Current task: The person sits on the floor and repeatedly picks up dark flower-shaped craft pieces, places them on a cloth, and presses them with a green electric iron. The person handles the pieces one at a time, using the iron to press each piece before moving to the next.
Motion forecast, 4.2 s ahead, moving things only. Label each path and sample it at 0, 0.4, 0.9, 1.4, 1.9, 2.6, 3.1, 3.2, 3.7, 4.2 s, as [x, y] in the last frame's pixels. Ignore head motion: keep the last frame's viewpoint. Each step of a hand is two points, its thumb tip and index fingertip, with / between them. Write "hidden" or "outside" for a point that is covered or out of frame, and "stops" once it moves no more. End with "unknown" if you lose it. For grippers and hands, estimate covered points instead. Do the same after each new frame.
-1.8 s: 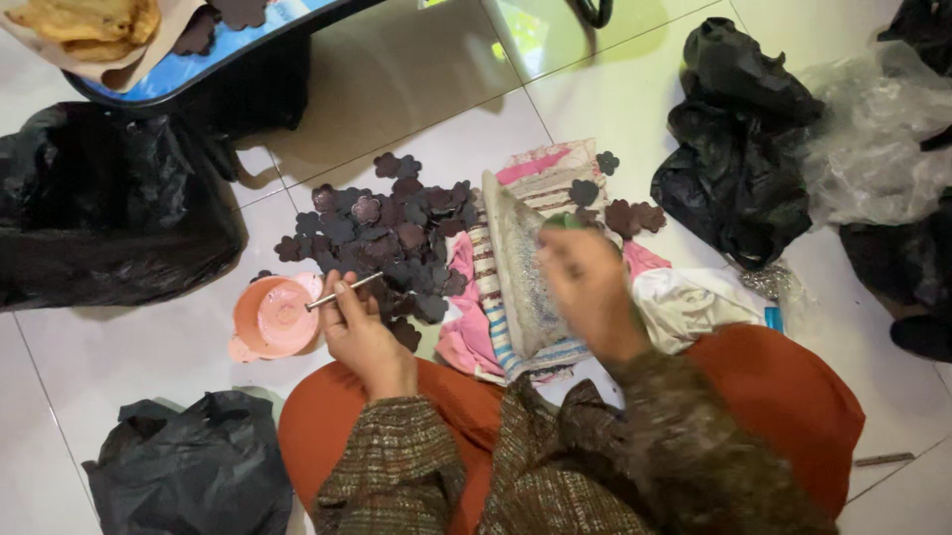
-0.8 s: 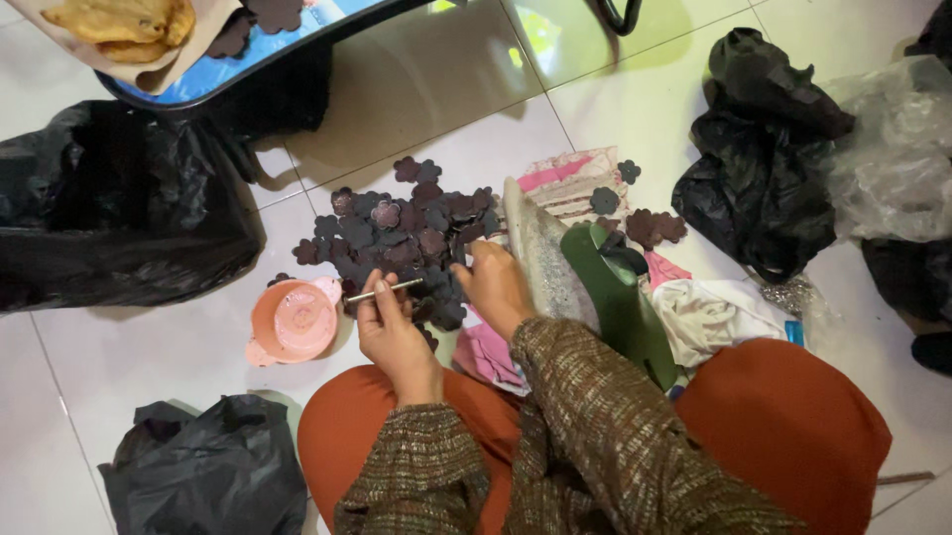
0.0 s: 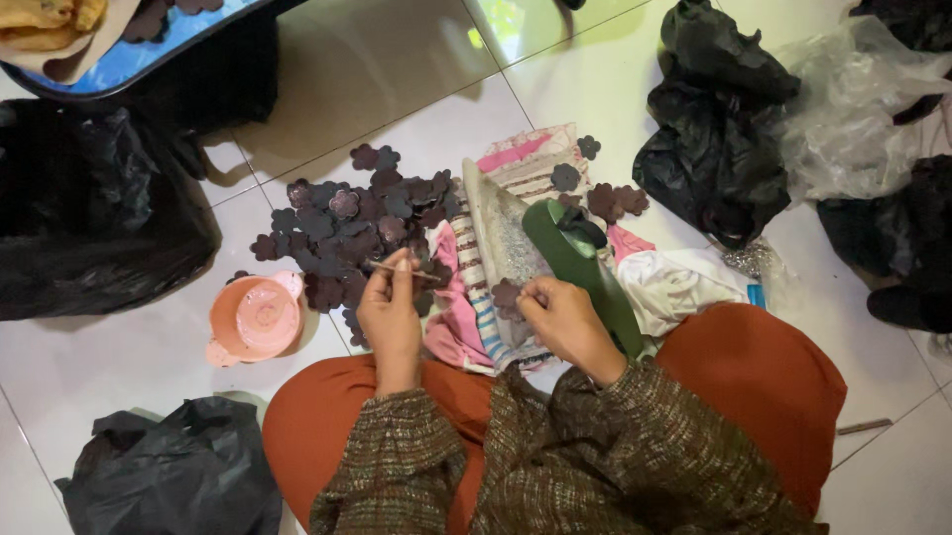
green electric iron: [580, 270] [580, 270] [580, 270] [580, 270] [575, 276] [573, 275] [572, 259] [580, 257] [725, 358] [586, 316]
thin metal punch rod: [405, 270] [397, 270] [434, 272] [474, 272] [474, 275] [495, 287] [510, 292] [514, 292] hidden hidden
left hand: [402, 264]/[405, 251] [392, 263]/[396, 252] [439, 270]/[444, 260] [492, 277]/[492, 266] [487, 283]/[489, 279] [503, 295]/[509, 279] [513, 298]/[520, 289] [516, 298]/[525, 289] stops
right hand: [524, 300]/[524, 300] [509, 308]/[514, 312] [524, 292]/[536, 285] [596, 317]/[600, 300] [583, 309]/[589, 294] [582, 309]/[592, 294] [557, 334]/[602, 254] [570, 338]/[616, 258] [607, 398]/[645, 324] [581, 391]/[629, 308]

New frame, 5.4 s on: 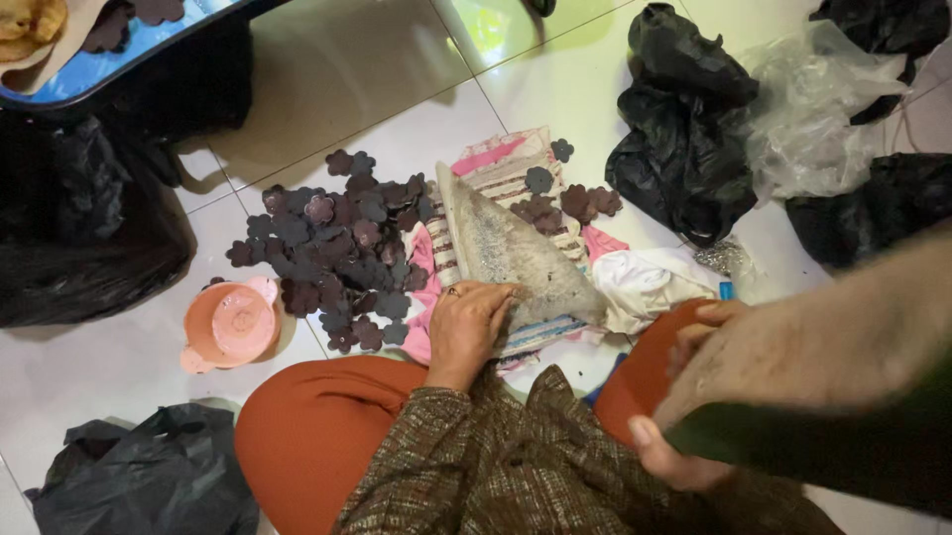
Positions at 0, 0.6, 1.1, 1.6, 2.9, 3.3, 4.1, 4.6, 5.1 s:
green electric iron: [833, 386] [808, 377] [568, 254] [541, 253] [542, 251] [542, 251] [542, 251] [542, 251] [544, 263]
thin metal punch rod: hidden hidden hidden [497, 303] [276, 301] [314, 284] [348, 279] [426, 278] [457, 283]
dark flower-shaped piece: hidden hidden hidden hidden hidden hidden [472, 257] [497, 302] [490, 304]
left hand: [512, 300]/[515, 290] [507, 304]/[512, 292] [508, 301]/[513, 290] [504, 307]/[508, 292] [279, 294]/[278, 278] [300, 285]/[314, 269] [338, 273]/[350, 261] [436, 287]/[434, 269] [473, 292]/[475, 280]
right hand: [632, 404]/[666, 322] [632, 396]/[678, 311] [563, 338]/[600, 262] [538, 311]/[581, 258] [612, 236]/[612, 215] [437, 284]/[432, 271] [473, 262]/[468, 253] [501, 292]/[494, 284] [549, 310]/[582, 249]

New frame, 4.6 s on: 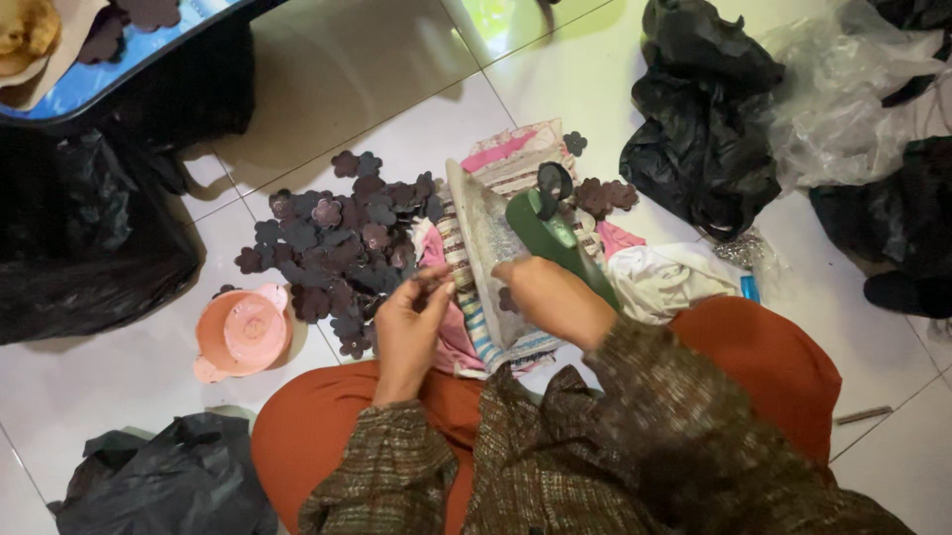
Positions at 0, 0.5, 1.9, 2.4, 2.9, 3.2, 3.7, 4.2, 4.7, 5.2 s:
green electric iron: [556, 244] [558, 263] [555, 259] [560, 250] [599, 315] [555, 319] [776, 401] [831, 336] [583, 313] [554, 320]
thin metal punch rod: [436, 276] [468, 280] [494, 293] hidden hidden hidden hidden hidden hidden hidden
left hand: [447, 285]/[444, 267] [484, 288]/[486, 276] [496, 301]/[504, 285] [498, 303]/[512, 286] [501, 302]/[504, 293] [500, 304]/[499, 296] [512, 294]/[518, 288] [519, 297]/[520, 287] [515, 298]/[514, 299] [504, 306]/[498, 307]
right hand: [513, 288]/[505, 280] [562, 306]/[595, 243] [548, 319]/[583, 249] [560, 333]/[599, 249] [576, 398]/[608, 311] [567, 392]/[601, 294] [603, 409]/[644, 331] [638, 431]/[695, 334] [596, 404]/[645, 310] [572, 394]/[595, 299]

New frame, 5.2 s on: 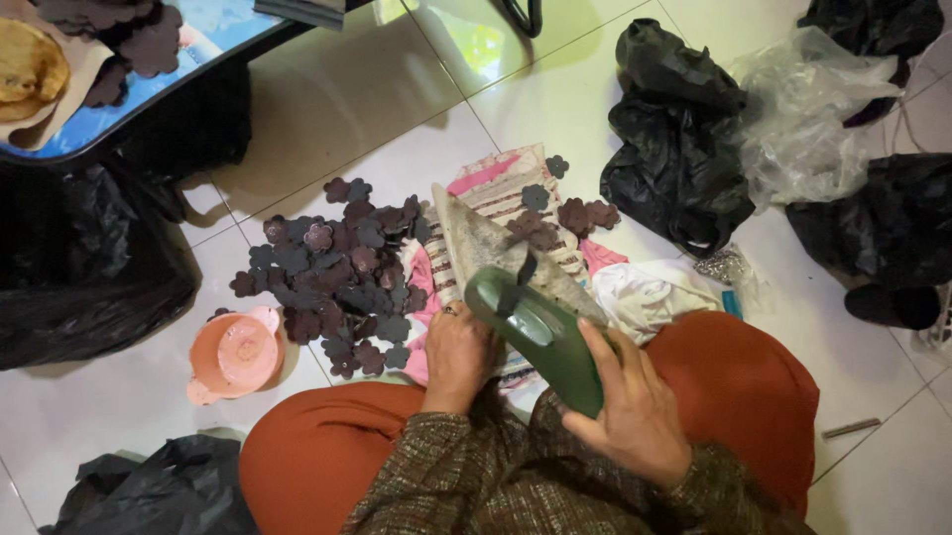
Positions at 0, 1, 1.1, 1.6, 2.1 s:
green electric iron: [538, 336] [533, 277] stops
thin metal punch rod: hidden [503, 332] [505, 332] [300, 326] [310, 321]
dark flower-shaped piece: hidden [515, 331] [517, 331] [539, 313] hidden
left hand: [497, 325]/[491, 326] [504, 342]/[503, 327] [505, 342]/[502, 329] [304, 319]/[304, 306] [302, 318]/[313, 304]
right hand: [565, 411]/[584, 316] [521, 333]/[519, 328] [524, 332]/[520, 330] [562, 316]/[558, 316] [607, 201]/[621, 177]

